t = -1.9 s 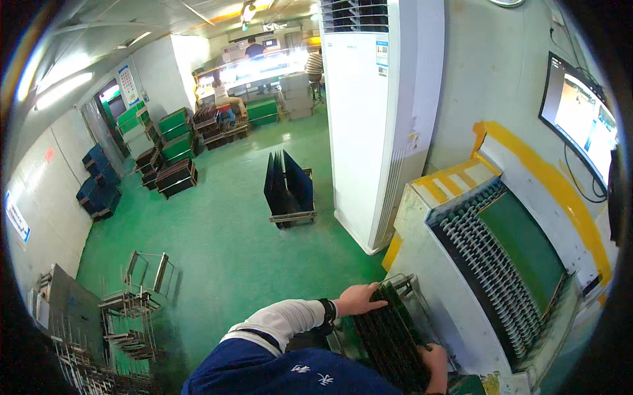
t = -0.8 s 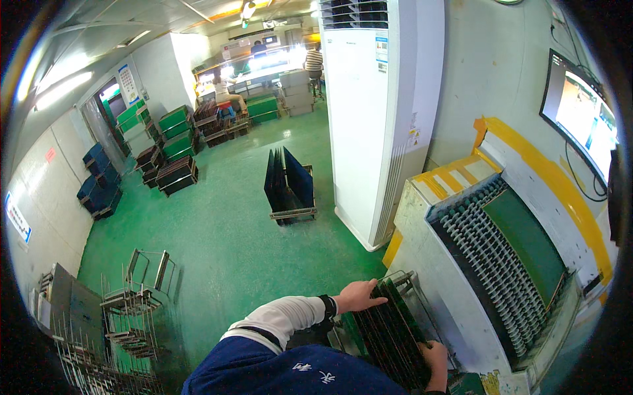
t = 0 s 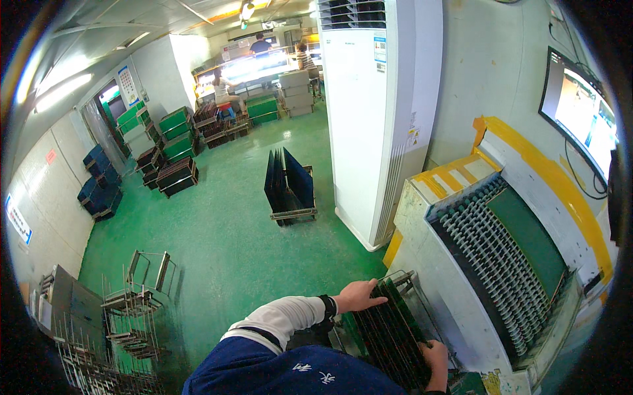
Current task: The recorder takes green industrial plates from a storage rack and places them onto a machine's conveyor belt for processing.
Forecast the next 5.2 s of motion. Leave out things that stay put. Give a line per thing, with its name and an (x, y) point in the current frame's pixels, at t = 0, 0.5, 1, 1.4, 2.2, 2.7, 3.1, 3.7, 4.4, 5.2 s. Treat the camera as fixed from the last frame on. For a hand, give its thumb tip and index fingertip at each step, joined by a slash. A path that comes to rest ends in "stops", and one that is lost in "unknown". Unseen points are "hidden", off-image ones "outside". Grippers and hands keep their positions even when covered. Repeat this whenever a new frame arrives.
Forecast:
green circuit board plate: (404, 312) (404, 312) (404, 312) (404, 312) (408, 317) (452, 325) (527, 267) (513, 271) (521, 263) (535, 249)
right hand: (419, 345)/(427, 343) (419, 345)/(427, 345) (418, 345)/(427, 345) (418, 345)/(427, 346) (423, 349)/(430, 349) (473, 345)/(481, 345) (529, 328)/(532, 322) (490, 308)/(483, 308) (483, 302)/(493, 293) (457, 315)/(462, 308)

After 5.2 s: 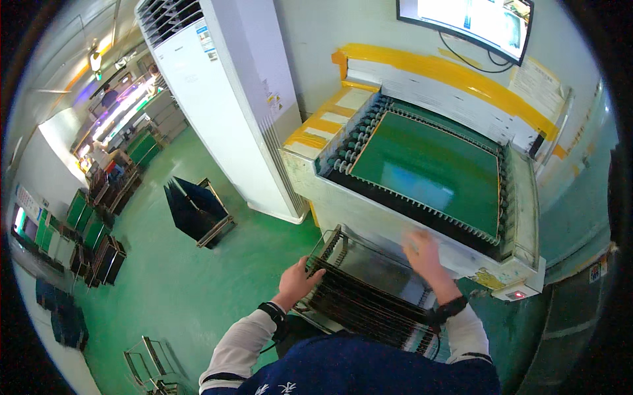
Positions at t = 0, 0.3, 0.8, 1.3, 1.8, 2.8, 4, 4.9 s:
right hand: (402, 245)/(404, 236) (383, 293)/(386, 292) (387, 285)/(392, 284) (382, 290)/(389, 287) stops

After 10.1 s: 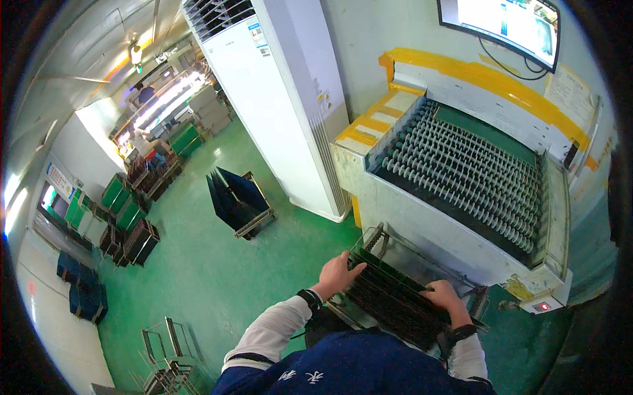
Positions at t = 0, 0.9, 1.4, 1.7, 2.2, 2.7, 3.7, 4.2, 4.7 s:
green circuit board plate: (394, 274) (469, 199) (467, 183) (473, 178) (476, 164) (481, 161) (486, 140) stops
right hand: (420, 294)/(426, 290) (522, 237)/(522, 231) (491, 223)/(489, 224) (483, 216)/(481, 218) (473, 204)/(463, 209) (465, 212)/(471, 199) (467, 211)/(474, 197) (413, 293)/(416, 291) (413, 291)/(418, 291)

